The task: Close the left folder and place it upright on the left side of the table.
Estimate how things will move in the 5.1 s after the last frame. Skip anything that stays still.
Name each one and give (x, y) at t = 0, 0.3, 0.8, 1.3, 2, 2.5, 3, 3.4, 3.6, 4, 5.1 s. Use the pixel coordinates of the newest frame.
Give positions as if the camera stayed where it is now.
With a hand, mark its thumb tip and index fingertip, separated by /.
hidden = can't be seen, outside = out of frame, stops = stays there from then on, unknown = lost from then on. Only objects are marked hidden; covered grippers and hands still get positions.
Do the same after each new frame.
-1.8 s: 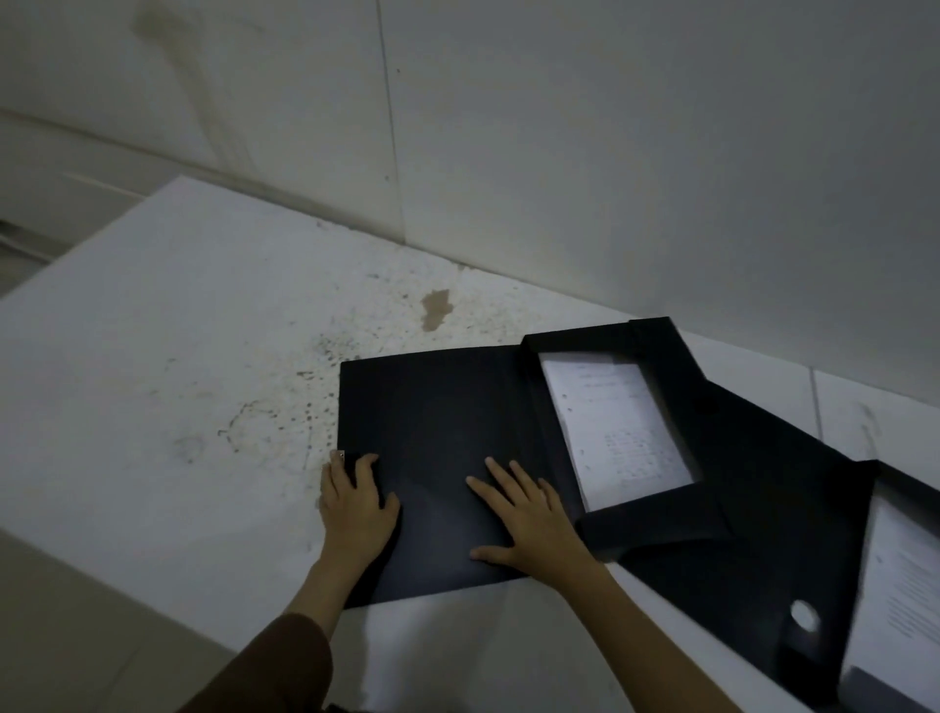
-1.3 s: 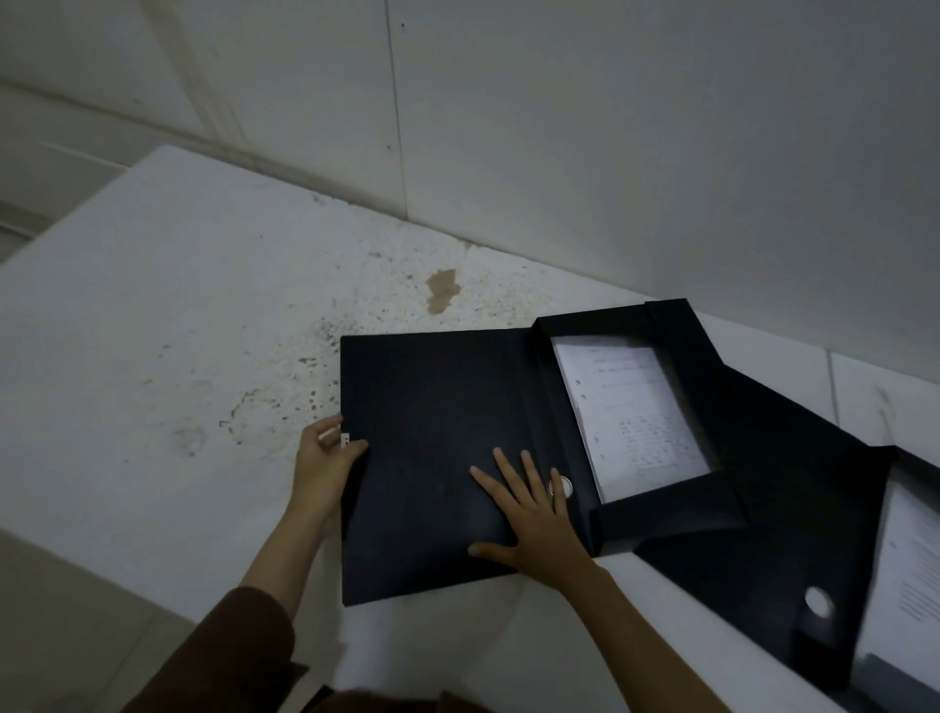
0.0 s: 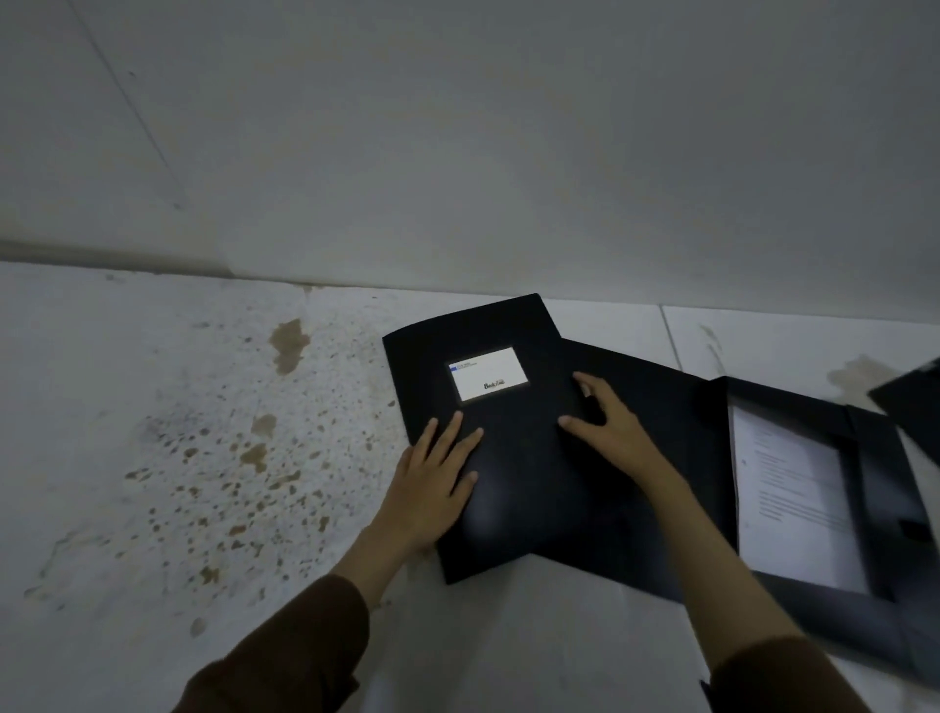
black box folder: (492, 434) (448, 443) (446, 443) (410, 446) outside outside outside outside outside outside outside
left hand: (473, 469)/(477, 423) (434, 469)/(418, 418) (424, 462)/(392, 409) (339, 455)/(293, 432) outside outside outside outside outside outside outside
right hand: (559, 423)/(572, 374) (500, 453)/(535, 404) (495, 455)/(535, 410) (459, 457)/(504, 403) outside outside unknown

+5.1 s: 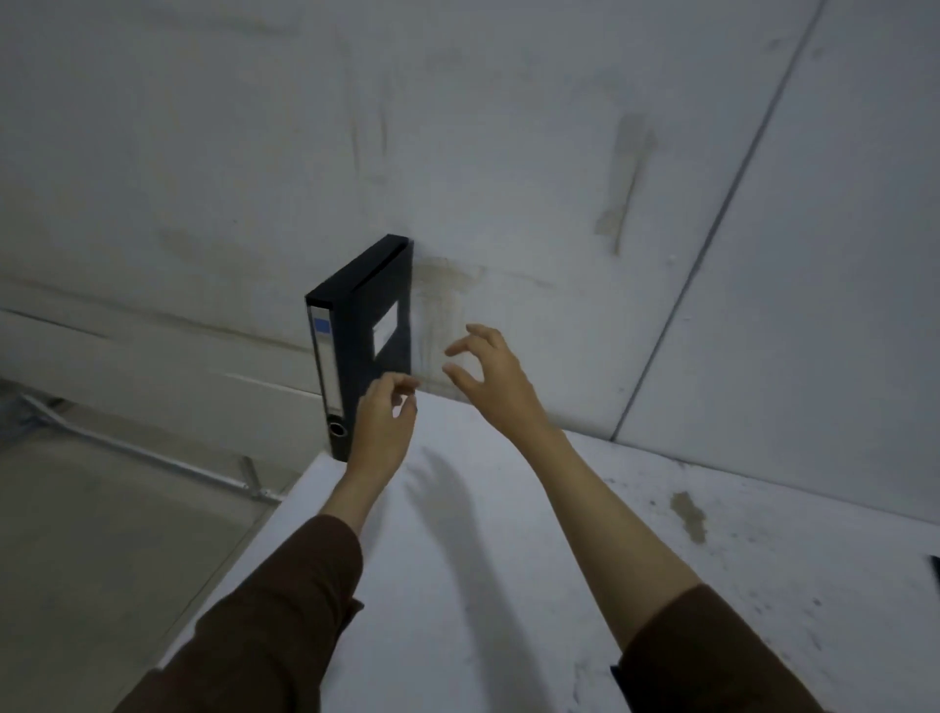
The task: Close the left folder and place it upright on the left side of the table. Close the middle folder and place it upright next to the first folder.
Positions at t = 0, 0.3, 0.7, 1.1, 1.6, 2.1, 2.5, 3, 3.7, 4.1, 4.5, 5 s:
left hand: (420, 401)/(425, 389) (609, 475)/(623, 472) (905, 637)/(937, 648) outside outside outside outside outside outside outside outside outside
right hand: (457, 371)/(458, 360) (687, 474)/(672, 468) outside outside outside outside outside outside outside outside outside outside

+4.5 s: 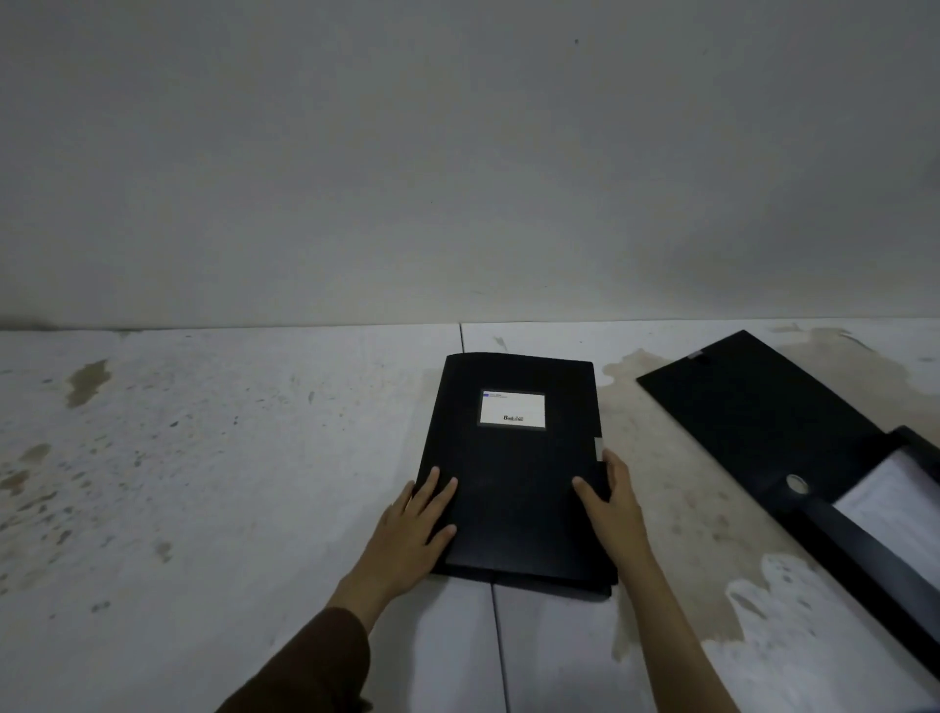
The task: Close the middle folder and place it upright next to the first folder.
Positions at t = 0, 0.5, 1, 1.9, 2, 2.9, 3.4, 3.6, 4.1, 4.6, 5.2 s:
black box folder: (517, 470) (467, 482) (457, 482) (373, 473) (304, 456) outside outside outside outside outside outside
left hand: (454, 522)/(449, 472) (424, 511)/(399, 470) (425, 523)/(394, 469) (284, 499)/(247, 484) (201, 488)/(156, 478) outside outside outside outside outside outside
right hand: (574, 479)/(602, 449) (517, 503)/(551, 465) (501, 495)/(533, 452) (409, 491)/(455, 442) (351, 480)/(395, 424) outside outside outside outside outside outside

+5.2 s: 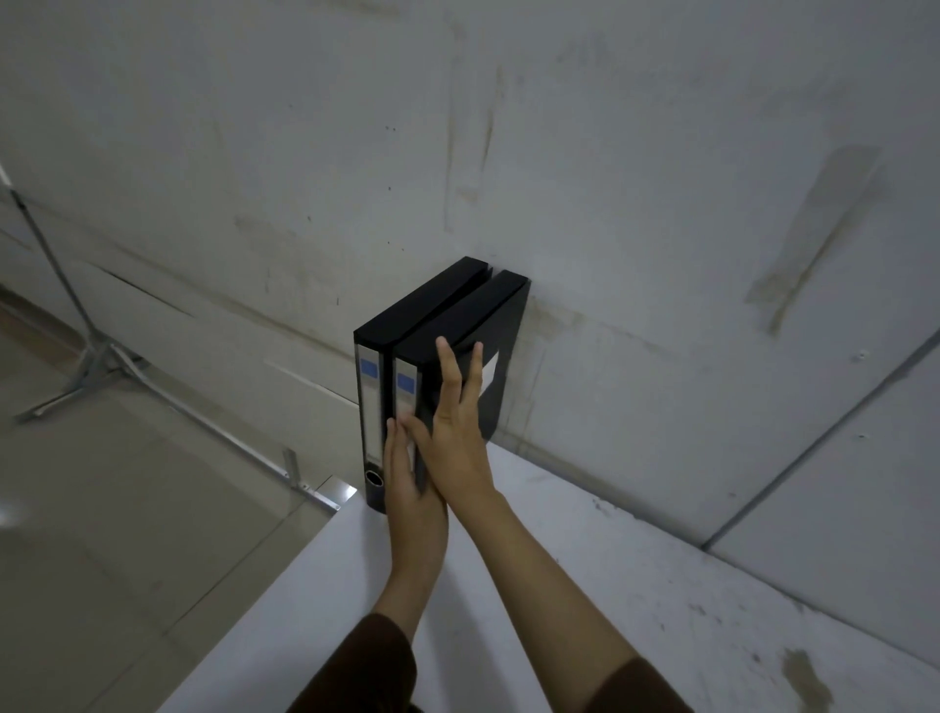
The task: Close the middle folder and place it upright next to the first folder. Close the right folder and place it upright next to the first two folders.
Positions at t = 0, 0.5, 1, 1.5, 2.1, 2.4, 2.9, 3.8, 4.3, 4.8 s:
left hand: (435, 448)/(405, 412) (449, 461)/(424, 416) (673, 669)/(702, 619) outside outside outside unknown
right hand: (400, 408)/(438, 336) (420, 427)/(484, 346) (826, 668)/(811, 597) outside unknown

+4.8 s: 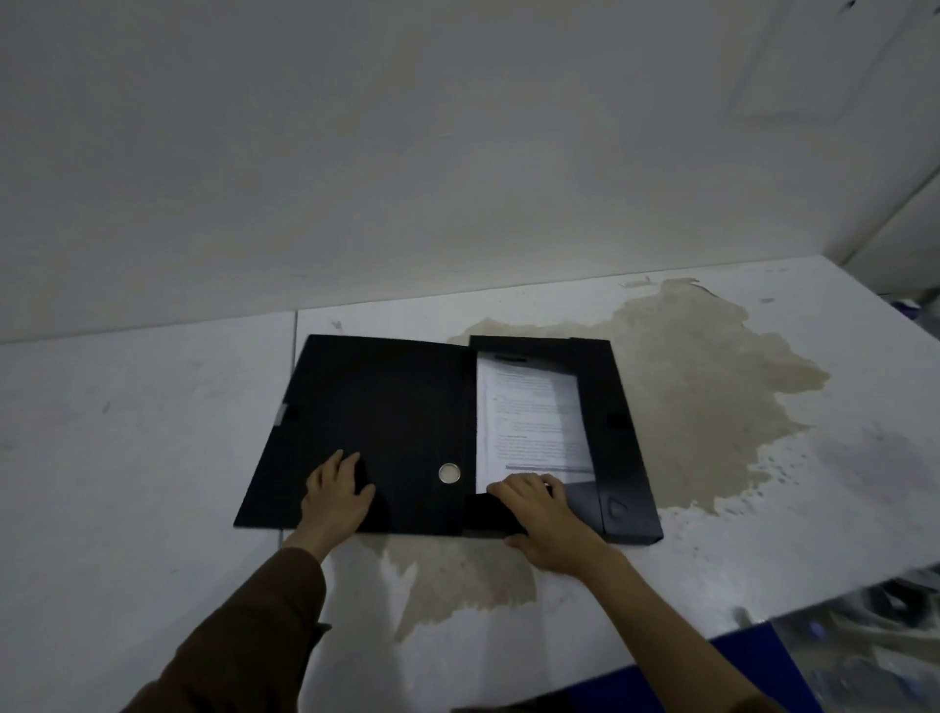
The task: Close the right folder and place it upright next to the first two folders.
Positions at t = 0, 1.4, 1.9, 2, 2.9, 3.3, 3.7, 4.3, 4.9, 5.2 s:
black box folder: (463, 435) (488, 398) (517, 411) (516, 417) (511, 423) (433, 416) (101, 419) outside outside outside
left hand: (369, 483)/(352, 450) (465, 398)/(482, 363) (479, 460)/(472, 415) (479, 463)/(476, 418) (486, 468)/(430, 412) (380, 447)/(324, 407) outside outside outside unknown
right hand: (508, 534)/(486, 495) (464, 353)/(466, 288) (586, 431)/(597, 380) (587, 440)/(598, 392) (557, 417)/(578, 384) (482, 414)/(514, 369) (200, 349)/(205, 352) outside outside outside

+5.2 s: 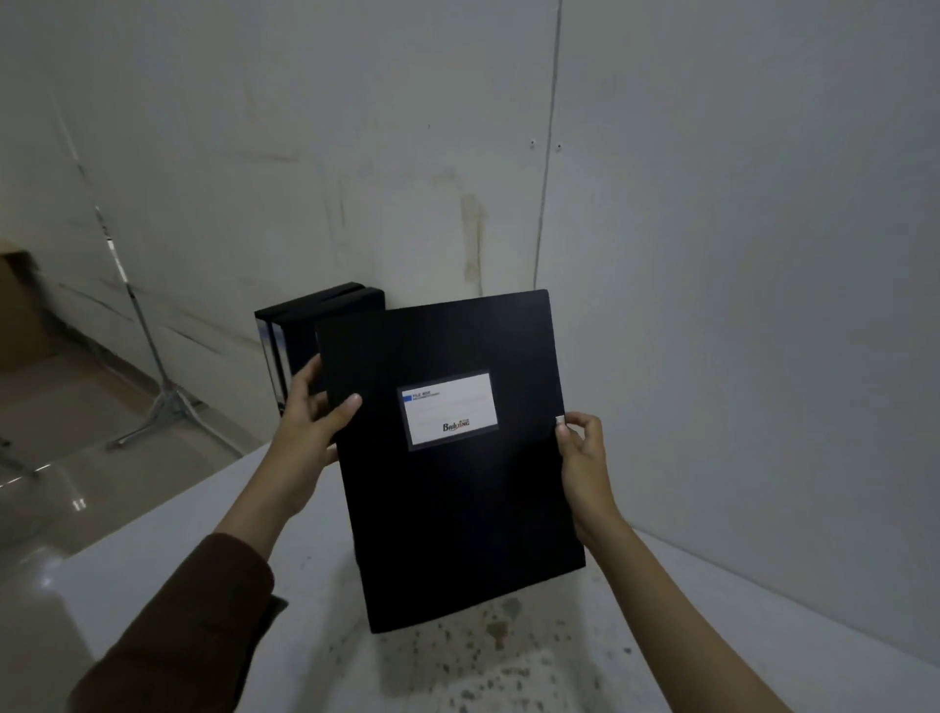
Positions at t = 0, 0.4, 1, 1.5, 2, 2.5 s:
black box folder: (451, 456) (344, 396) (307, 380) (320, 361) (331, 353) (328, 354)
left hand: (357, 400)/(324, 351) (290, 370)/(237, 312) (292, 393)/(271, 374) (307, 370)/(270, 360) (326, 375)/(294, 365) (324, 369)/(295, 352)
right hand: (562, 426)/(556, 420) (416, 375)/(439, 351) (289, 378)/(281, 337) (307, 360)/(303, 326) (332, 353)/(315, 321) (324, 348)/(317, 315)

